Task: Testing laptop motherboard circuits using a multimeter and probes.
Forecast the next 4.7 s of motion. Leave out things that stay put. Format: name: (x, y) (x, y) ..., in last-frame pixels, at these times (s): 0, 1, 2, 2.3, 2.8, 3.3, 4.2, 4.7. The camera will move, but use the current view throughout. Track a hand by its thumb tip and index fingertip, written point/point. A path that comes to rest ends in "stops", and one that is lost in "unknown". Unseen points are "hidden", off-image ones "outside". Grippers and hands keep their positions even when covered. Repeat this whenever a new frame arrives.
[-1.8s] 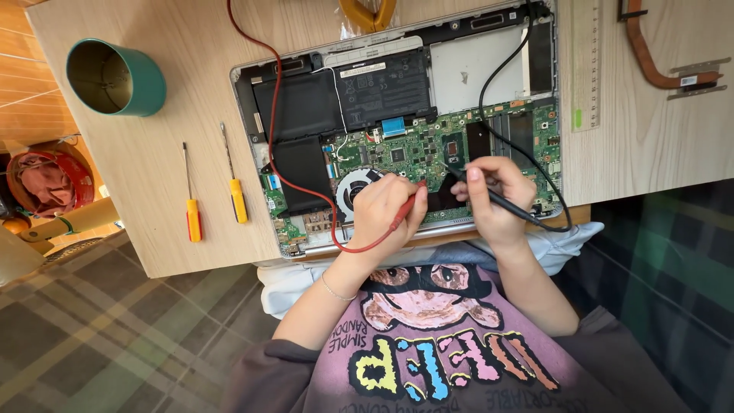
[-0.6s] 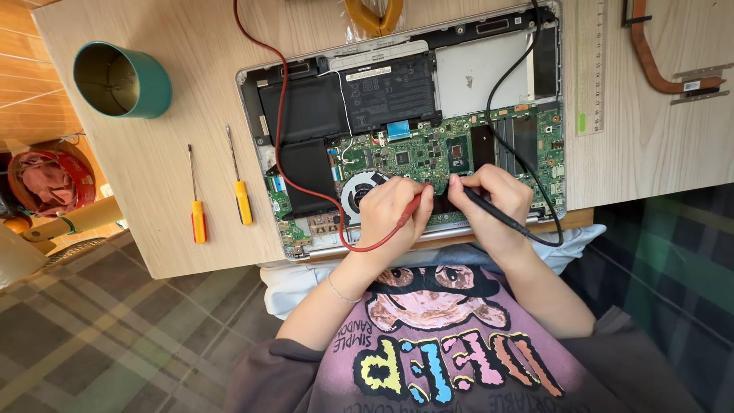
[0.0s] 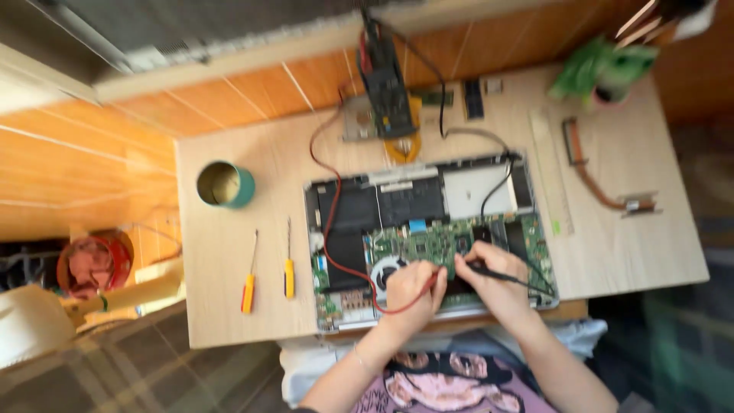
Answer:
red multimeter probe: (431, 282) (430, 272) (428, 249) (447, 241) (461, 227) (461, 229) (464, 229) (469, 230)
black multimeter probe: (491, 273) (483, 281) (642, 251) (565, 270) (544, 252) (558, 252) (535, 259) (523, 267)
left hand: (447, 272)/(436, 275) (447, 263)/(436, 267) (441, 244)/(436, 249) (465, 242)/(459, 246) (479, 226)/(469, 223) (478, 225)/(465, 226) (483, 225)/(471, 224) (488, 226)/(474, 225)
right hand: (457, 258)/(470, 264) (455, 258)/(469, 265) (597, 214)/(603, 223) (524, 248)/(526, 252) (510, 225)/(527, 235) (520, 224)/(532, 232) (506, 230)/(518, 238) (504, 237)/(512, 242)

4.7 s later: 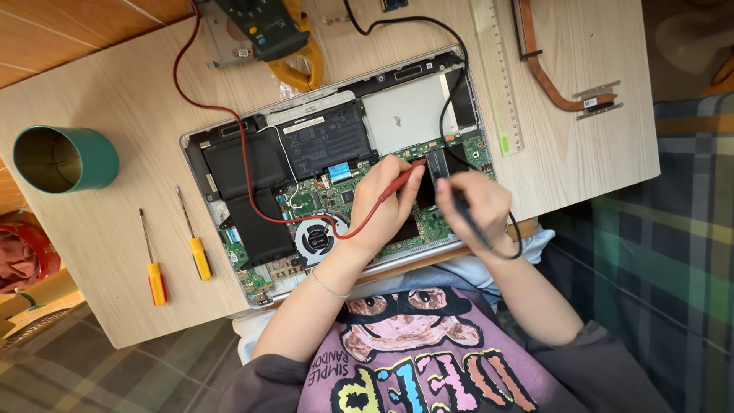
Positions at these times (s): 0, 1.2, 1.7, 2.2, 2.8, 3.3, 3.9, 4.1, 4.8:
red multimeter probe: (400, 180) (393, 174) stops
black multimeter probe: (464, 211) (508, 166) (508, 165) (498, 164) (497, 175) (497, 181) (498, 176) stops
left hand: (421, 171)/(406, 173) (417, 166)/(404, 169) (415, 164)/(402, 169) (416, 163)/(403, 165) (418, 162)/(405, 166) (410, 160)/(399, 162) (414, 162)/(400, 161) stops
right hand: (443, 179)/(452, 184) (469, 145)/(482, 160) stops

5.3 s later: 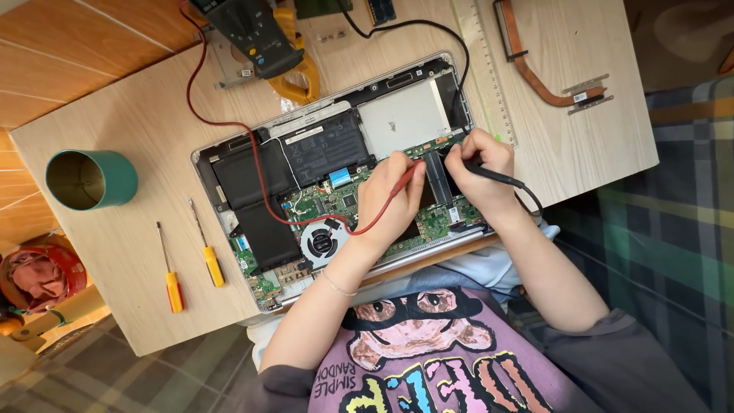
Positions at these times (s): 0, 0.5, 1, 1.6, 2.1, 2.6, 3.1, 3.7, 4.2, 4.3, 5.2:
red multimeter probe: (405, 179) (401, 176) (397, 167) (386, 204) (392, 212) (395, 213) (399, 214) (399, 214) (407, 210) (407, 208) (402, 204)
black multimeter probe: (487, 173) (485, 164) (479, 173) (513, 199) (503, 202) (502, 202) (498, 204) (490, 209) (488, 203) (489, 200) (484, 197)
left hand: (425, 166)/(409, 169) (422, 164)/(406, 167) (418, 157)/(403, 163) (413, 196)/(399, 201) (415, 199)/(403, 203) (418, 201)/(409, 203) (422, 201)/(410, 204) stops
right hand: (454, 144)/(471, 158) (451, 143)/(469, 155) (448, 145)/(464, 158) (476, 168)/(486, 174) (467, 175)/(476, 184) (473, 176)/(482, 186) (459, 182)/(474, 189) (456, 182)/(469, 194) (452, 181)/(472, 196) (449, 181)/(469, 195) (448, 186)/(465, 195)

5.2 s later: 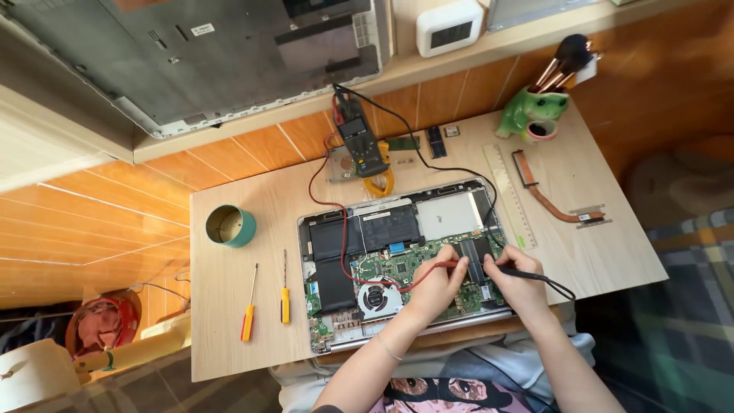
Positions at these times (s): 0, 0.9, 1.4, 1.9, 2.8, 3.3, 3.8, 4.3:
red multimeter probe: (447, 264) (447, 300) (435, 304) (473, 286) (447, 284) (447, 283) (472, 278) (477, 277)
black multimeter probe: (516, 272) (554, 334) (617, 332) (587, 321) (582, 321) (573, 316) (559, 303) (552, 296)
left hand: (467, 261)/(456, 264) (470, 298)/(472, 280) (461, 304)/(464, 292) (502, 282)/(504, 282) (466, 288)/(465, 287) (471, 286)/(463, 281) (494, 279)/(482, 272) (498, 279)/(487, 273)
right hand: (486, 259)/(500, 268) (512, 311)/(521, 312) (590, 298)/(589, 305) (564, 290)/(556, 290) (554, 293)/(557, 300) (557, 287)/(545, 296) (533, 268)/(529, 286) (529, 263)/(521, 279)

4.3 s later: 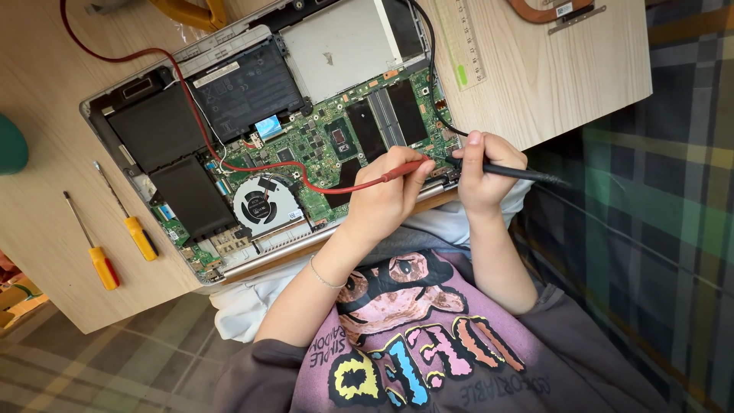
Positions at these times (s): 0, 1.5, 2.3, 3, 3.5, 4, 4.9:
red multimeter probe: (405, 169) (448, 185) (451, 191) (451, 191) (439, 189) (262, 177) (237, 126)
black multimeter probe: (501, 171) (516, 160) (518, 164) (525, 165) (513, 164) (543, 143) (441, 102)
left hand: (433, 166)/(418, 160) (462, 181)/(439, 186) (464, 184)/(442, 187) (465, 183)/(442, 188) (460, 180)/(441, 179) (299, 170)/(293, 168) (258, 121)/(264, 126)
right hand: (475, 130)/(463, 149) (495, 126)/(482, 145) (498, 128)/(486, 149) (497, 128)/(484, 146) (484, 128)/(477, 151) (496, 119)/(496, 135) (406, 80)/(397, 105)

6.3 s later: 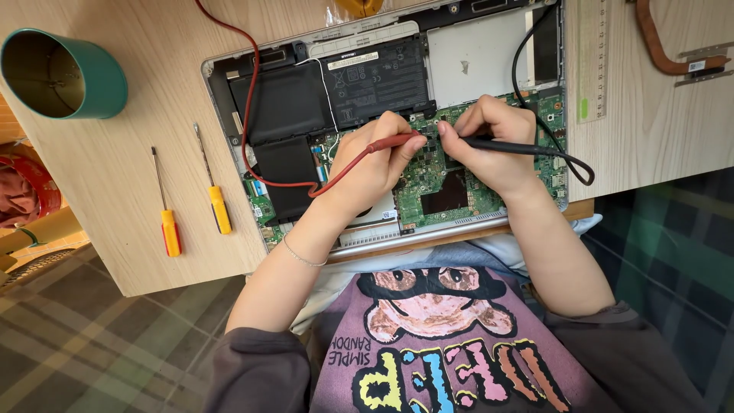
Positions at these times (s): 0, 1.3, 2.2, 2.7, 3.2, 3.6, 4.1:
red multimeter probe: (396, 141) (399, 140) (405, 137) (400, 139) (400, 135) (395, 131) (373, 111)
black multimeter probe: (495, 146) (496, 141) (492, 134) (490, 137) (486, 128) (480, 127) (501, 137)
left hand: (423, 142)/(404, 135) (426, 139)/(403, 136) (430, 137)/(411, 133) (427, 140)/(407, 136) (422, 139)/(402, 138) (417, 134)/(400, 131) (394, 109)/(385, 117)
right hand: (441, 126)/(467, 137) (443, 122)/(469, 136) (445, 119)/(468, 133) (439, 122)/(465, 134) (434, 119)/(458, 132) (431, 118)/(454, 128) (453, 106)/(473, 123)

